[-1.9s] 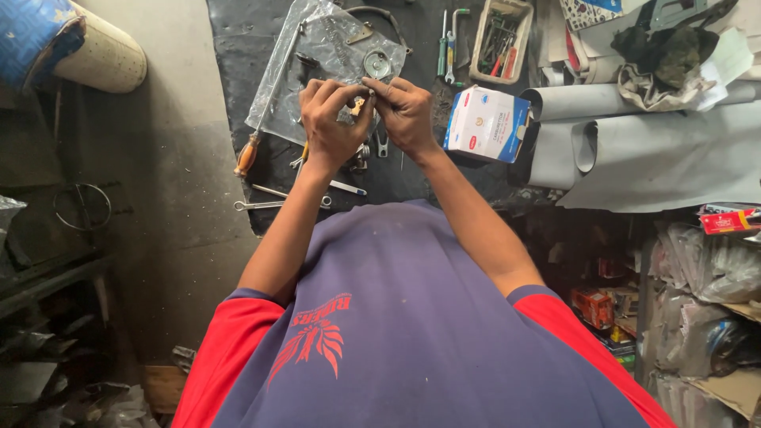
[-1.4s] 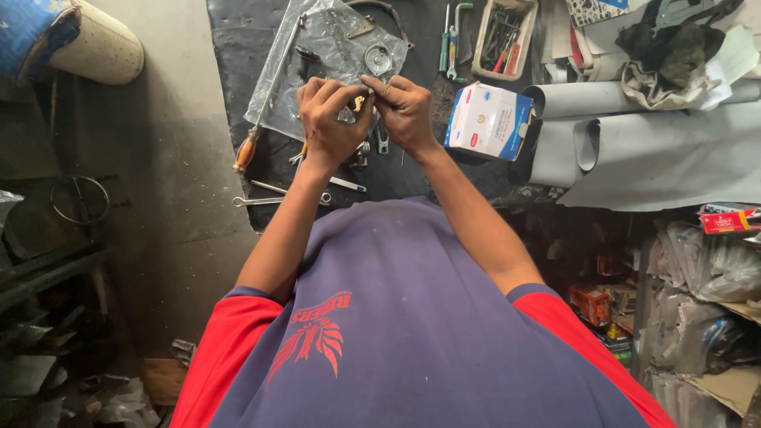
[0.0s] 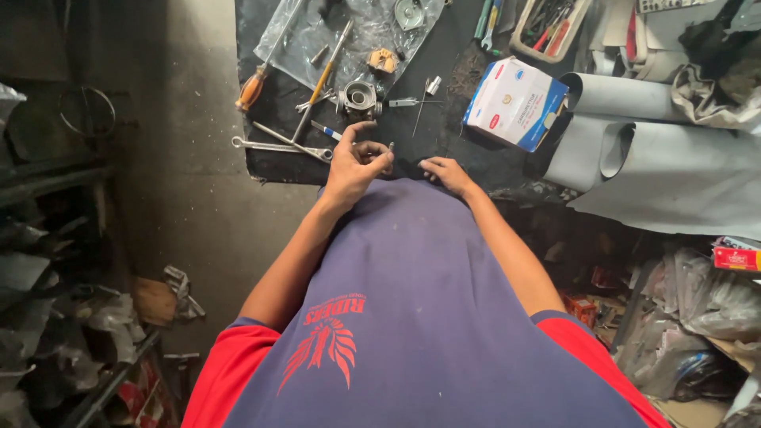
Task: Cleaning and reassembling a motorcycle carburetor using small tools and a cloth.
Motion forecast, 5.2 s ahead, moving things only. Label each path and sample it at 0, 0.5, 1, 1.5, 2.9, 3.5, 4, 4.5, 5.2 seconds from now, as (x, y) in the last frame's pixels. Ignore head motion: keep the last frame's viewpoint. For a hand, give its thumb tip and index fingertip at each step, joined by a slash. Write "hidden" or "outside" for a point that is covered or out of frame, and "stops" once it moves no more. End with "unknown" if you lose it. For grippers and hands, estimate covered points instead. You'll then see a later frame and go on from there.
metal carburetor body: (358, 100) (358, 100) (358, 100) (358, 98) (372, 127) (346, 129) (327, 116) (331, 106) (332, 98)
brass jet tube: (390, 147) (407, 164) (494, 193) (489, 134) (427, 163) (378, 159) (388, 165) (409, 158) (415, 151)
left hand: (390, 155)/(376, 126) (406, 171)/(385, 133) (364, 184)/(331, 157) (369, 121)/(343, 86) (355, 129)/(397, 126) (343, 122)/(388, 135) (328, 108)/(384, 116) (332, 99)/(380, 108) (324, 99)/(373, 111)
right hand: (424, 164)/(422, 164) (420, 167)/(416, 159) (536, 196)/(540, 205) (497, 140)/(498, 128) (435, 167)/(444, 159) (390, 164)/(391, 157) (397, 169)/(404, 165) (418, 167)/(426, 162) (421, 158)/(432, 153)

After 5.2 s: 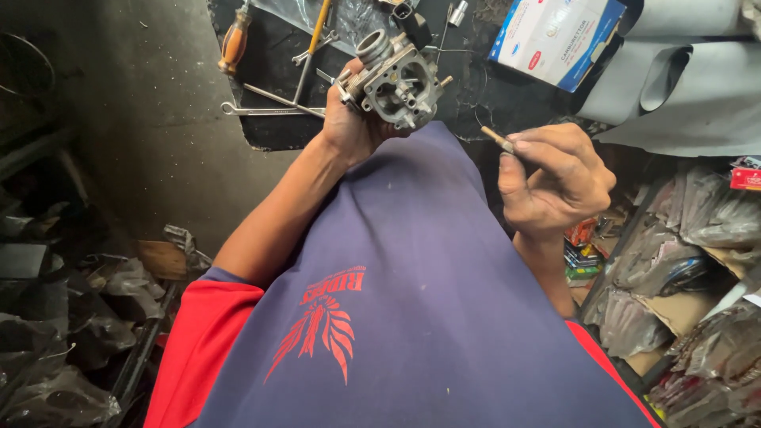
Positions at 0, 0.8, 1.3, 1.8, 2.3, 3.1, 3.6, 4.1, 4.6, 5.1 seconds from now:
metal carburetor body: (395, 78) (400, 86) (400, 83) (400, 86) (401, 88) (400, 84) (372, 88) (295, 64) (323, 70) (331, 67)
brass jet tube: (497, 139) (425, 114) (429, 109) (431, 115) (433, 118) (430, 111) (405, 114) (305, 70) (349, 84) (362, 91)
left hand: (355, 55)/(414, 64) (368, 65)/(407, 72) (369, 60)/(407, 66) (370, 64)/(406, 61) (371, 65)/(405, 63) (368, 61)/(402, 58) (344, 68)/(378, 57) (250, 64)/(303, 47) (285, 62)/(327, 50) (298, 56)/(328, 49)
right hand: (504, 147)/(520, 142) (433, 122)/(440, 116) (428, 115)/(448, 117) (417, 124)/(452, 121) (415, 127)/(462, 137) (422, 121)/(453, 124) (402, 120)/(421, 109) (401, 113)/(397, 105) (385, 109)/(375, 100) (384, 90)/(382, 81)

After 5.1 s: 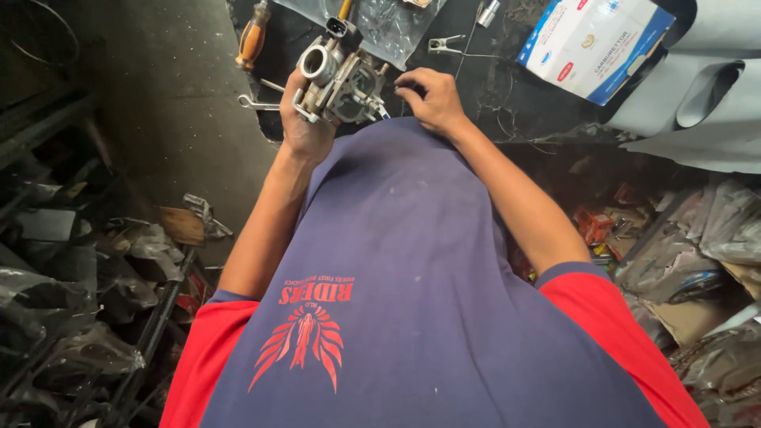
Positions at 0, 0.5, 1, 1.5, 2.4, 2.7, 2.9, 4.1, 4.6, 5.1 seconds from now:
metal carburetor body: (340, 78) (342, 81) (310, 105) (335, 94) (436, 151) (456, 173) (452, 183) (362, 146) (351, 143) (385, 182)
brass jet tube: (372, 106) (374, 107) (343, 121) (366, 115) (461, 167) (480, 182) (478, 188) (384, 155) (377, 151) (423, 207)
small open-ended wrench: (342, 29) (342, 29) (342, 29) (342, 29) (342, 29) (342, 29) (342, 29) hidden hidden (560, 99)
left hand: (304, 65)/(338, 57) (306, 65)/(334, 49) (276, 91)/(300, 75) (304, 78)/(327, 58) (399, 133)/(440, 115) (409, 170)/(455, 137) (400, 188)/(449, 149) (308, 134)/(376, 120) (302, 132)/(366, 118) (354, 181)/(395, 134)
right hand: (399, 92)/(397, 83) (414, 91)/(413, 83) (374, 42)/(380, 34) (434, 75)/(440, 68) (502, 43)/(502, 33) (495, 44)/(491, 31) (478, 73)/(471, 59) (377, 36)/(375, 29) (405, 88)/(405, 70) (519, 197)/(511, 177)

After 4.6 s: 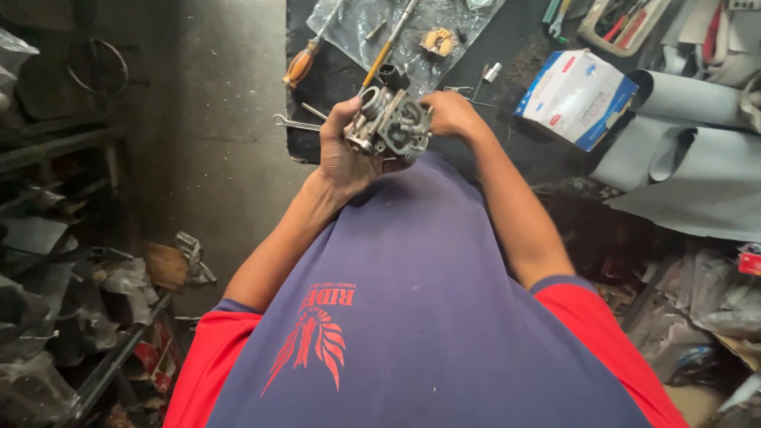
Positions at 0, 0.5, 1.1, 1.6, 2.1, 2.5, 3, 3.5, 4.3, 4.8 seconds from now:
metal carburetor body: (390, 119) (419, 151) (422, 164) (429, 170) (429, 163) (426, 166) (425, 166) (424, 164) (403, 130) (381, 83)
brass jet tube: (411, 128) (450, 175) (459, 192) (461, 200) (461, 188) (460, 191) (460, 187) (458, 183) (425, 144) hidden
small open-ended wrench: hidden (550, 136) (478, 192) (477, 196) (554, 157) (488, 192) (478, 187) (472, 182) (534, 129) (447, 135)
left hand: (353, 97)/(404, 103) (398, 134)/(428, 114) (408, 137)/(442, 127) (418, 133)/(458, 147) (411, 125)/(458, 134) (410, 126)/(457, 137) (408, 125)/(458, 144) (404, 127)/(452, 145) (374, 105)/(425, 109) (395, 100)/(347, 40)
right hand: (419, 122)/(419, 109) (536, 162)/(531, 140) (477, 199)/(469, 183) (480, 207)/(475, 187) (543, 199)/(542, 162) (497, 198)/(492, 181) (483, 195)/(472, 180) (466, 185)/(470, 173) (537, 130)/(538, 123) (452, 138)/(454, 136)

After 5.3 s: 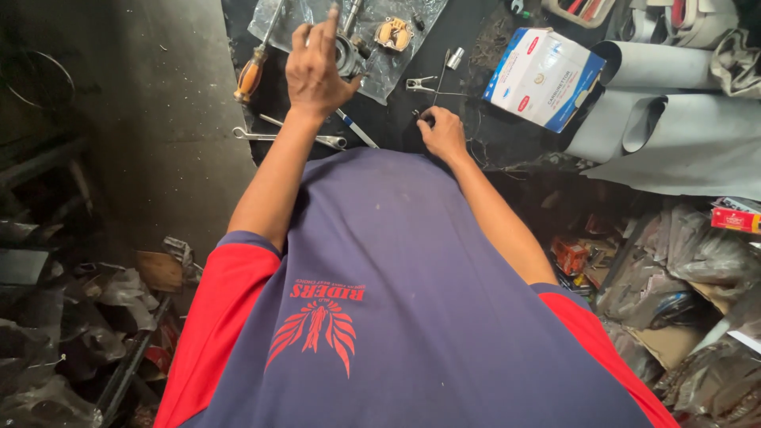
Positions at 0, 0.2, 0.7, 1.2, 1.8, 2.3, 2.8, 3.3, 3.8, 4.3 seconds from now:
metal carburetor body: (346, 57) (350, 56) (351, 68) (326, 67) stops
off-white cloth rag: (736, 64) (736, 64) (736, 64) (736, 64) (739, 65) (740, 65) outside (616, 6) outside (617, 12)
round metal carburetor cap: hidden hidden hidden hidden outside outside outside outside outside (446, 28)
left hand: (358, 74)/(326, 5) (360, 78)/(336, 15) (360, 98)/(329, 38) (327, 76)/(278, 38) (324, 64)/(289, 15) (360, 96)/(340, 63) (398, 20)/outside outside outside (463, 31)/outside
right hand: (420, 121)/(424, 116) (418, 121)/(424, 117) (418, 120)/(425, 117) (423, 116)/(425, 108) (639, 98)/(642, 93) outside (745, 70)/(738, 70) (638, 22)/(632, 28) (622, 22)/(617, 28) (579, 48)/(576, 50)

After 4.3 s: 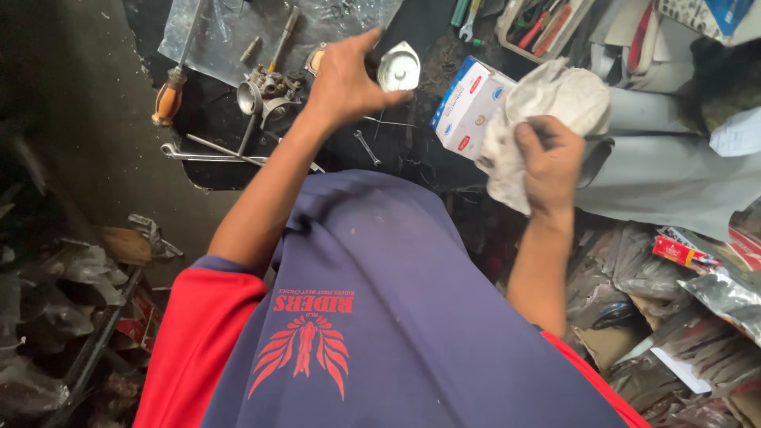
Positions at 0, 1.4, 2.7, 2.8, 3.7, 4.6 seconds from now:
off-white cloth rag: (541, 125) (369, 283) (349, 314) (347, 317) (333, 314) (346, 297)
round metal carburetor cap: (398, 69) (381, 210) (374, 214) (369, 211) (363, 204) (350, 204)
left hand: (403, 92)/(375, 37) (349, 219)/(373, 223) (341, 237)/(374, 233) (335, 230)/(372, 227) (339, 209)/(373, 228) (330, 209)/(360, 229)
right hand: (519, 127)/(518, 126) (369, 269)/(366, 254) (370, 264)/(365, 255) (370, 260)/(363, 254) (352, 273)/(340, 268) (349, 279)/(333, 274)

